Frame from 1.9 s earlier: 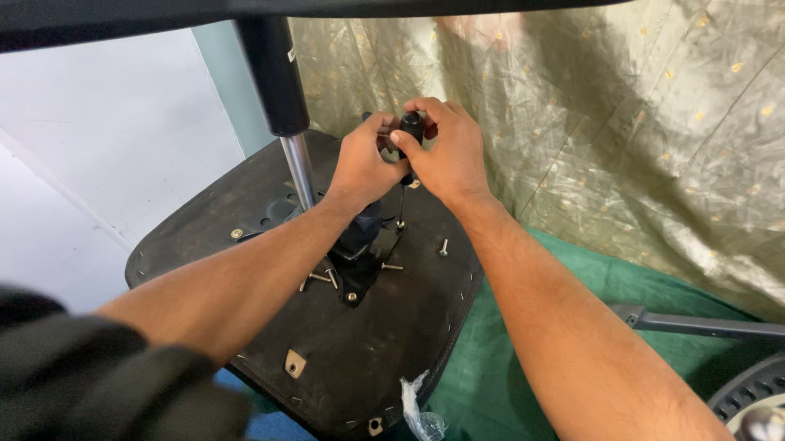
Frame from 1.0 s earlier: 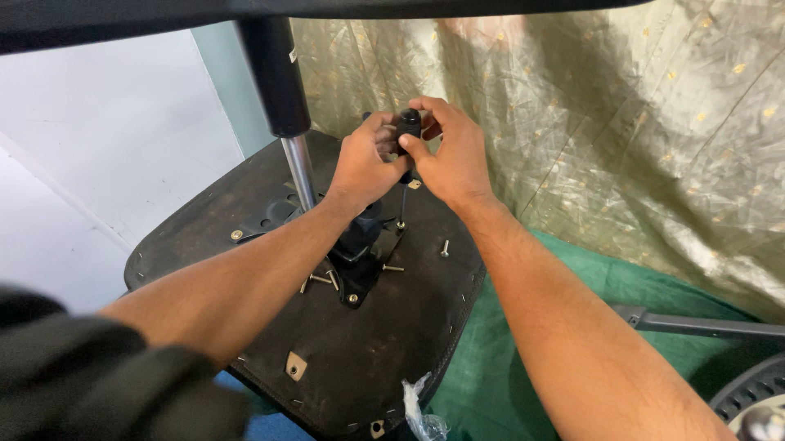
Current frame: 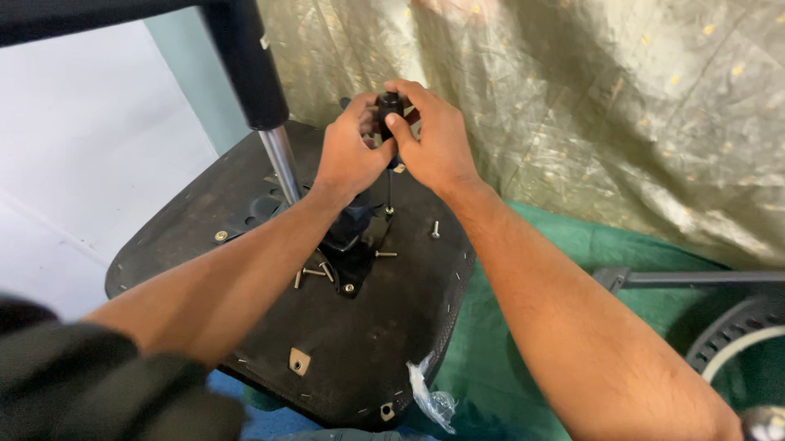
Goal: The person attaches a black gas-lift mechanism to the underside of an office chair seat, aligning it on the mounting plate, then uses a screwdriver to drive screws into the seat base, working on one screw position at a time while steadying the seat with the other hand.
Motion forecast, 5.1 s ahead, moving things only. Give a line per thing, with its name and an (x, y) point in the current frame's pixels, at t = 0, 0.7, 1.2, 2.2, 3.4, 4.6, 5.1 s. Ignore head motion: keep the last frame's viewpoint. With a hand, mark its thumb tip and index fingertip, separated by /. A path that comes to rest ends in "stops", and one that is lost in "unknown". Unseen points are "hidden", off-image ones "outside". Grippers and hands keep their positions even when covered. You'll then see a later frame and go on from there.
black-handled screwdriver: (390, 141) (389, 146) (394, 144) (393, 146) (402, 144) (409, 147) (407, 150)
left hand: (399, 133)/(386, 100) (395, 138)/(392, 111) (397, 147)/(390, 111) (399, 140)/(389, 116) (405, 138)/(405, 119) (406, 147)/(396, 133) (407, 153)/(397, 143)
right hand: (389, 120)/(389, 84) (381, 125)/(402, 94) (390, 123)/(405, 95) (384, 123)/(408, 102) (397, 129)/(406, 90) (406, 131)/(410, 89) (408, 135)/(408, 80)

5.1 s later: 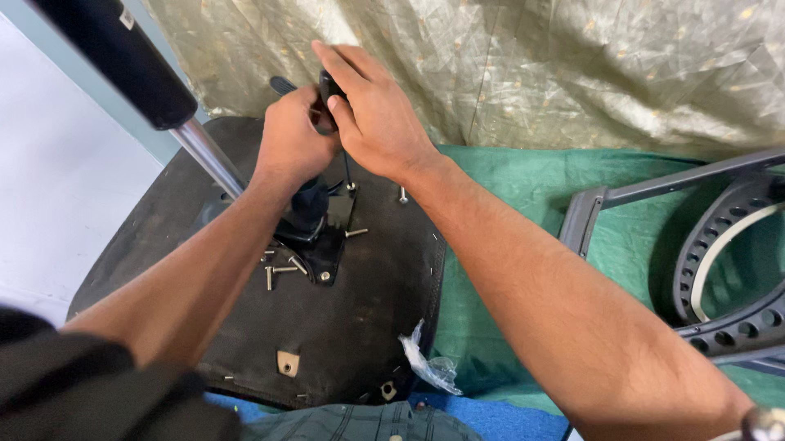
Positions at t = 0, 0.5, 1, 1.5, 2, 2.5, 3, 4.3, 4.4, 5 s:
black-handled screwdriver: (339, 118) (334, 109) (327, 111) stops
left hand: (343, 121)/(330, 112) (342, 119)/(330, 99) (335, 119)/(318, 104) (337, 116)/(314, 90) (335, 120)/(315, 94) (329, 110)/(310, 88) (328, 104)/(306, 81) (332, 110)/(315, 89) (334, 115)/(314, 96) (333, 112)/(298, 69)
right hand: (333, 101)/(311, 37) (318, 90)/(308, 45) (305, 93)/(301, 48) (298, 97)/(307, 58) (302, 93)/(297, 58) (308, 93)/(297, 59) (306, 94)/(303, 61) (307, 97)/(313, 60) (307, 89)/(308, 59) (314, 91)/(301, 49)

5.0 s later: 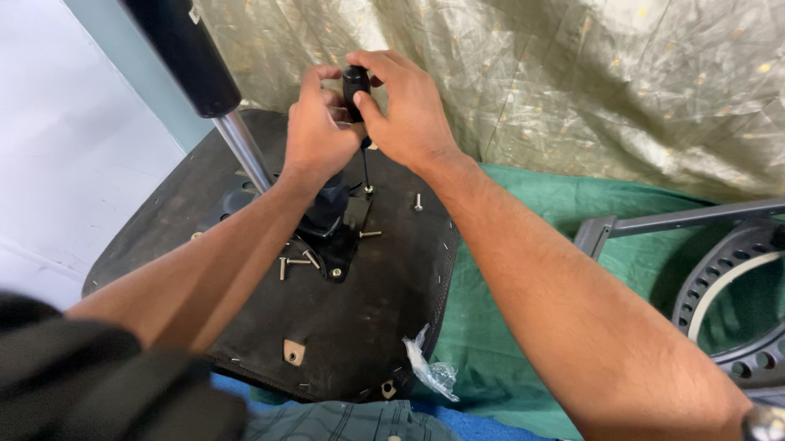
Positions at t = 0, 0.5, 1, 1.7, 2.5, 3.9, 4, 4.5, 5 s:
left hand: (369, 117)/(339, 73) (366, 109)/(358, 91) (371, 115)/(356, 92) (376, 121)/(351, 96) (375, 127)/(358, 95) (370, 124)/(348, 103) (370, 125)/(351, 110) stops
right hand: (356, 96)/(349, 54) (341, 103)/(347, 65) (345, 93)/(343, 59) (347, 94)/(356, 67) (353, 100)/(356, 63) (346, 112)/(349, 77) (348, 108)/(362, 76) (352, 98)/(362, 70) (356, 94)/(354, 68)

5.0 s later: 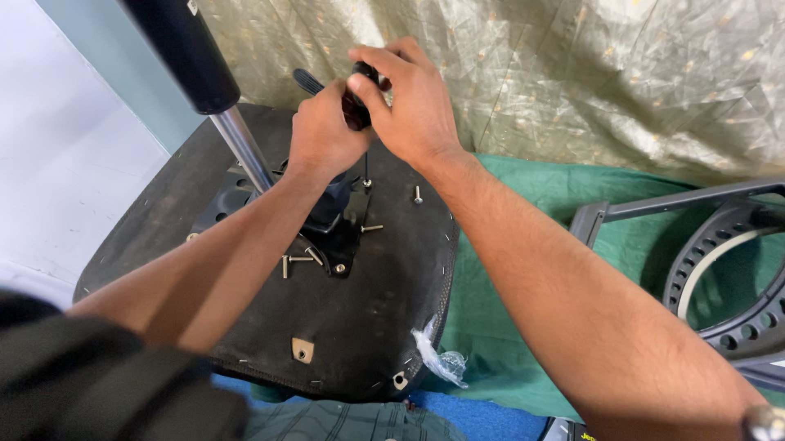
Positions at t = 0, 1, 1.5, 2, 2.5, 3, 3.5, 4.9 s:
right hand: (361, 86)/(358, 60) (358, 90)/(349, 51) (364, 82)/(351, 47) stops

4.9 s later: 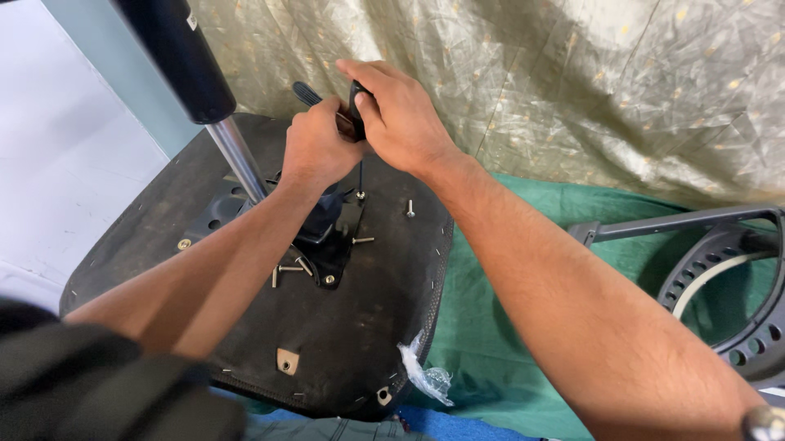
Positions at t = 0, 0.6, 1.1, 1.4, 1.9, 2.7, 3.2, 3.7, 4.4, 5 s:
right hand: (360, 94)/(339, 60) (359, 110)/(348, 78) (357, 106)/(352, 78) (359, 101)/(346, 72) (347, 107)/(340, 75) (355, 93)/(338, 63) (353, 93)/(339, 67) (355, 100)/(336, 68) (346, 108)/(346, 77) (355, 95)/(343, 68)

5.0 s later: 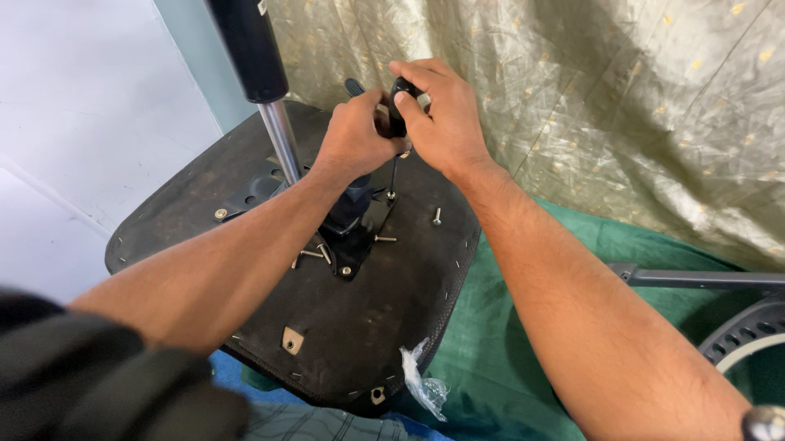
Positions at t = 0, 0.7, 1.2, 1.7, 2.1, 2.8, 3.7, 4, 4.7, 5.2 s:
left hand: (407, 145)/(390, 117) (409, 148)/(394, 112) (412, 148)/(394, 119) (409, 139)/(397, 120) (409, 147)/(401, 131) (403, 145)/(398, 137) stops
right hand: (399, 94)/(391, 65) (396, 102)/(392, 73) (391, 98)/(387, 78) (398, 97)/(401, 74) (391, 111)/(395, 84) (399, 101)/(396, 68) (395, 100)/(389, 75) (394, 107)/(388, 78) (390, 98)/(382, 71) (400, 91)/(391, 57)

